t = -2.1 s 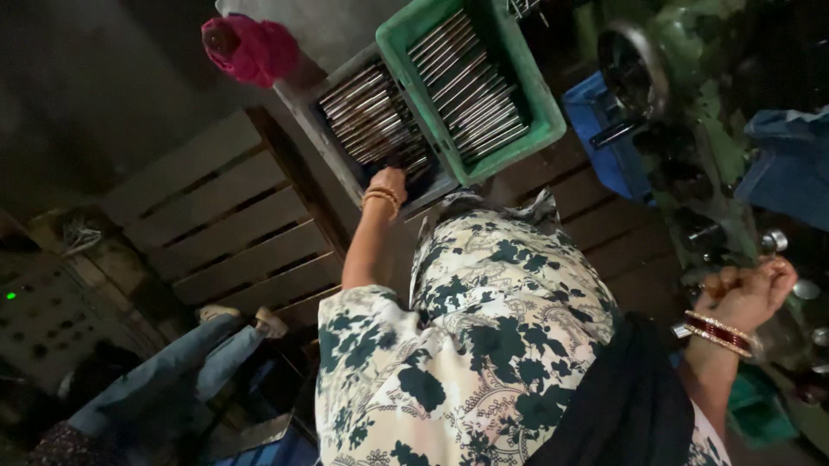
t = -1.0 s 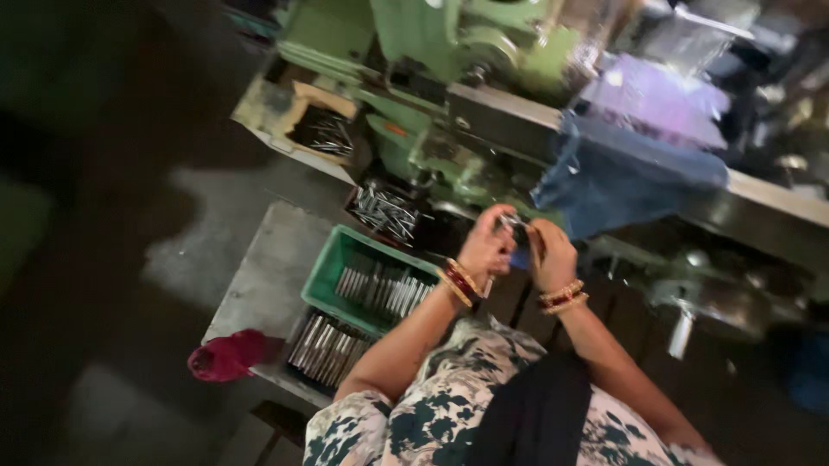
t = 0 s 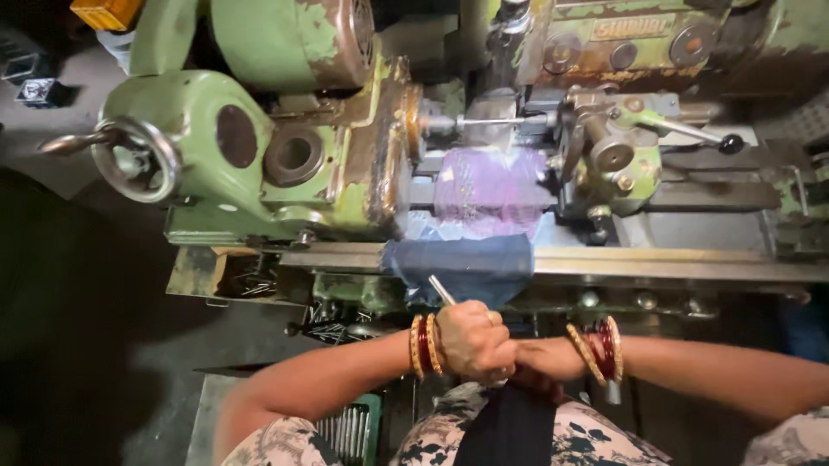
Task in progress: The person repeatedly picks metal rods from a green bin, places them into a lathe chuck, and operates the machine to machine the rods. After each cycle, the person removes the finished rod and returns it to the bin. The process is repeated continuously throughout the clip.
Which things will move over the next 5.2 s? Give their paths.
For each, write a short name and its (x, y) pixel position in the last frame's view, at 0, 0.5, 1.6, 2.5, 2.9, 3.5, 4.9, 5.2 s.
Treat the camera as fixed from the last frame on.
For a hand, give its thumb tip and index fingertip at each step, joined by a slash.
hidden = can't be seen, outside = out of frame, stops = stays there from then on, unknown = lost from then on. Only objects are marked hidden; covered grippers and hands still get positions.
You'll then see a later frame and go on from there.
tailstock lever with black knob: (686, 131) (686, 131) (664, 129) (672, 125) (677, 131) stops
steel rod: (492, 122) (492, 122) (491, 153) (491, 147) (466, 168) (398, 222) (398, 412) hidden
steel rod: (451, 300) (439, 105) (486, 141) (491, 130) (492, 128) (492, 128) hidden hidden
metal ring clamp (lathe dog): (503, 366) (434, 103) (458, 133) (462, 130) (463, 128) (463, 128) hidden hidden
metal ring clamp (lathe dog): (460, 122) (460, 122) hidden hidden hidden (381, 227) (418, 377) (507, 360)
left hand: (511, 347)/(491, 342) (465, 88)/(462, 127) (466, 118)/(473, 127) (462, 118)/(471, 121) (496, 136)/(493, 148) (406, 226)/(391, 216) (403, 420)/(389, 403) (314, 424)/(316, 421)
right hand: (508, 339)/(502, 358) (675, 159)/(675, 165) (705, 144)/(703, 143) (700, 154)/(699, 145) unknown

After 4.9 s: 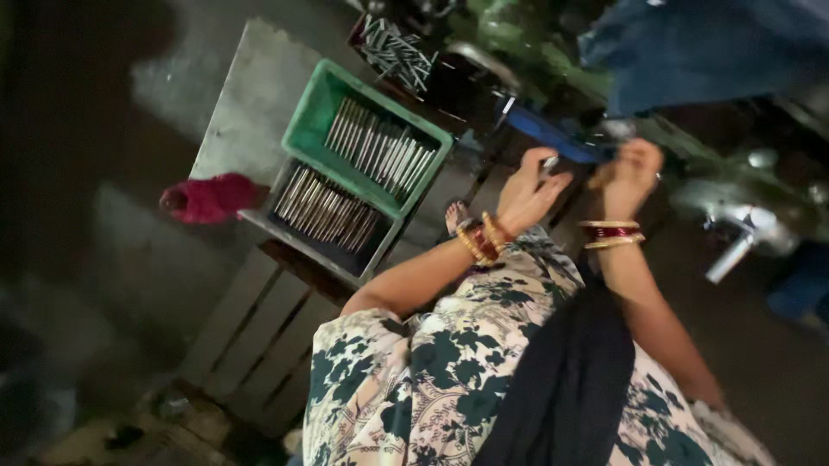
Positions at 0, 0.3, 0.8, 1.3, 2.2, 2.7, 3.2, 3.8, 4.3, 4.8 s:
steel rod: hidden hidden hidden (354, 216) (555, 138) (534, 152) (586, 149) (417, 169) (440, 159) (453, 153)
metal ring clamp (lathe dog): (618, 129) (741, 157) (743, 166) (745, 175) (566, 131) (578, 180) (595, 227) (417, 169) (440, 159) (453, 153)
left hand: (554, 174)/(538, 154) (398, 159)/(400, 158) (348, 192)/(348, 193) (363, 211)/(362, 209) (562, 148)/(565, 131) (583, 182)/(593, 166) (622, 232)/(600, 222) (440, 154)/(426, 175) (469, 137)/(451, 157) (481, 135)/(459, 154)
right hand: (629, 151)/(635, 149) (734, 183)/(732, 188) (759, 205)/(740, 226) (750, 189)/(738, 193) (587, 158)/(585, 153) (580, 170)/(575, 193) (594, 194)/(580, 216) (704, 267)/(702, 277) (701, 207)/(692, 211) (681, 179)/(675, 184)

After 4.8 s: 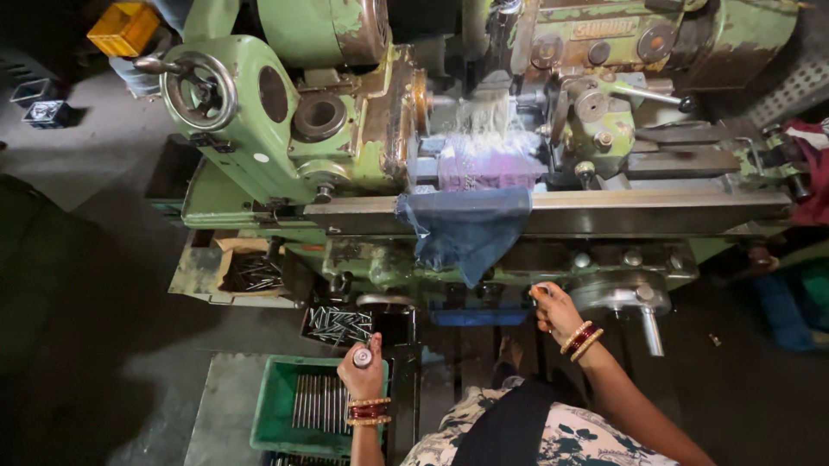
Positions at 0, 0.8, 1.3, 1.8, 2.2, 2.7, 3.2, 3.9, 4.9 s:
tailstock lever with black knob: (648, 95) (654, 45) (645, 57) (642, 67) (635, 72) (635, 76) (627, 94) (632, 91) (641, 110)
steel rod: hidden (490, 83) (490, 83) (490, 83) (490, 83) (490, 83) (487, 97) (484, 114) hidden
steel rod: (363, 357) (461, 88) (482, 101) (479, 99) (476, 96) (476, 93) (487, 104) (478, 108) (480, 95)
metal ring clamp (lathe dog): (363, 357) (462, 76) (484, 89) (482, 86) (477, 83) (478, 80) (460, 89) (453, 95) (453, 98)
left hand: (376, 335)/(368, 356) (482, 87)/(489, 94) (493, 88)/(495, 98) (487, 87)/(485, 91) (484, 86)/(480, 92) (485, 84)/(488, 90) (465, 90)/(468, 96) (458, 93)/(468, 104) (510, 122)/(496, 113)
right hand: (535, 290)/(535, 295) (700, 67)/(697, 63) (679, 86)/(674, 77) (677, 91)/(673, 83) (673, 89)/(670, 86) (673, 94)/(669, 86) (658, 104)/(658, 105) (666, 92)/(666, 91) (726, 200)/(733, 200)

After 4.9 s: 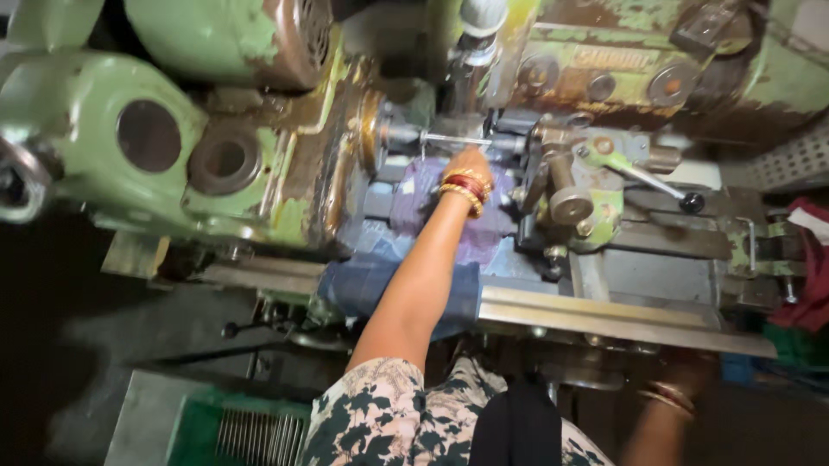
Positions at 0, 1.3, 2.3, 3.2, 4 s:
steel rod: hidden hidden hidden outside (336, 417)
metal ring clamp (lathe dog): hidden outside (383, 391) (414, 398) (383, 400)
left hand: (488, 178)/(475, 163) (329, 455)/(318, 439) (288, 416)/(283, 409) outside (326, 421)/(332, 399)
right hand: (723, 313)/(732, 311) (347, 438)/(347, 451) (450, 367)/(453, 370) (481, 379)/(485, 381) (414, 397)/(412, 402)

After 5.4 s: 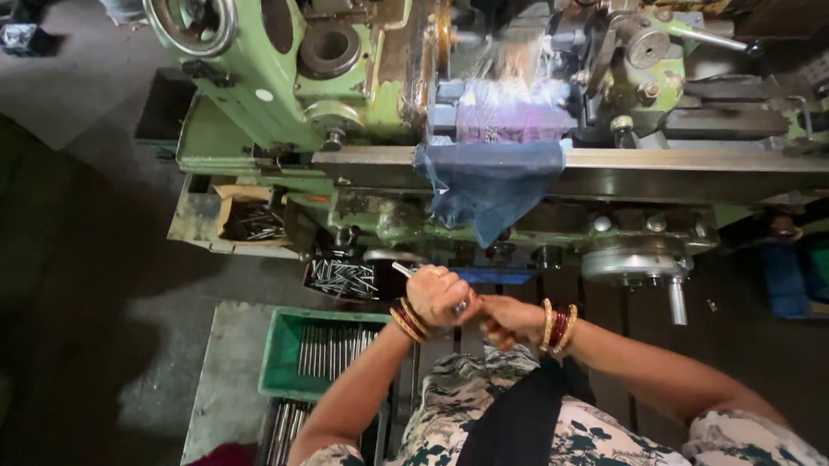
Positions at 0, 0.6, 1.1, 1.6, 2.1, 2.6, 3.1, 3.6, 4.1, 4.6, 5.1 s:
tailstock lever with black knob: (712, 38) (712, 38) (712, 38) (712, 38) (687, 33) (687, 38) (687, 40) (687, 37) (677, 52) (677, 43) (685, 23)
steel rod: hidden hidden hidden (536, 7) (536, 7) (536, 7) (536, 7) (536, 7) (540, 19) (522, 49) (527, 42)
steel rod: (417, 278) (388, 300) (391, 301) (495, 138) (511, 51) (500, 57) (501, 55) (501, 54) (515, 62) (503, 72) (504, 65)
metal ring clamp (lathe dog): (461, 307) (426, 313) (393, 299) (505, 130) (513, 43) (502, 49) (504, 47) (503, 47) (485, 51) (476, 62) (475, 60)
left hand: (475, 294)/(459, 295) (441, 281)/(412, 300) (409, 283)/(398, 305) (540, 111)/(516, 132) (526, 34)/(528, 51) (516, 40)/(513, 42) (516, 39)/(513, 39) (515, 39)/(513, 38) (492, 35)/(497, 42) (481, 50)/(490, 59) (479, 48)/(490, 55)
right hand: (479, 298)/(478, 319) (545, 264)/(535, 274) (604, 264)/(601, 268) (702, 73)/(697, 61) (727, 37)/(726, 28) (726, 44)/(727, 42) (727, 48)/(726, 46) (725, 46)/(723, 45) (709, 75)/(711, 69) (714, 58)/(711, 59) (719, 54)/(718, 37)

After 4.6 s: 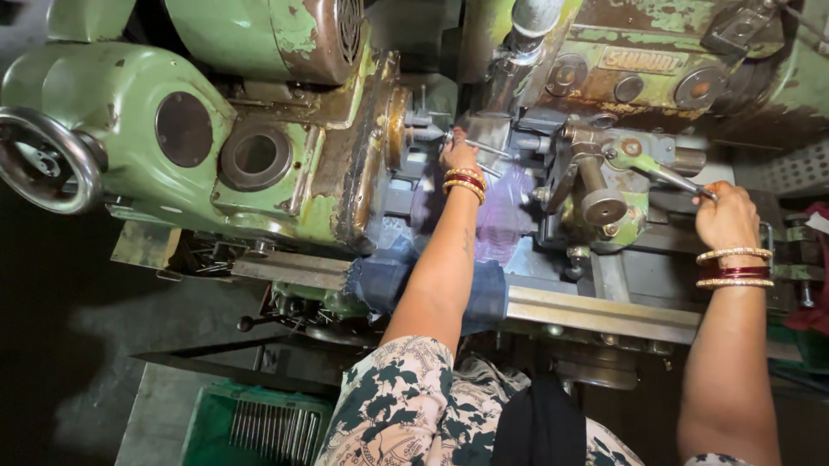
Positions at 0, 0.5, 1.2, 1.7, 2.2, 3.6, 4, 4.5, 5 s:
tailstock lever with black knob: (667, 175) (676, 170) (704, 193) (704, 193) hidden hidden hidden hidden hidden
steel rod: (484, 170) (492, 159) (494, 248) outside outside hidden hidden hidden hidden
steel rod: hidden hidden hidden hidden hidden hidden hidden outside (321, 427)
metal ring clamp (lathe dog): hidden hidden hidden (361, 422) (338, 459) (450, 391) (441, 392) (417, 403) (306, 438)
left hand: (454, 125)/(465, 133) (452, 121)/(465, 128) (487, 212)/(463, 185) (375, 391)/(363, 379) (363, 429)/(355, 412) outside outside (217, 465)/(221, 462) (324, 436)/(323, 404)
right hand: (707, 197)/(704, 195) (711, 206)/(713, 186) (713, 388)/(735, 394) (423, 378)/(418, 385) (378, 410)/(377, 421) (498, 381)/(503, 383) (488, 376)/(490, 383) (465, 380)/(468, 384) (359, 411)/(355, 426)

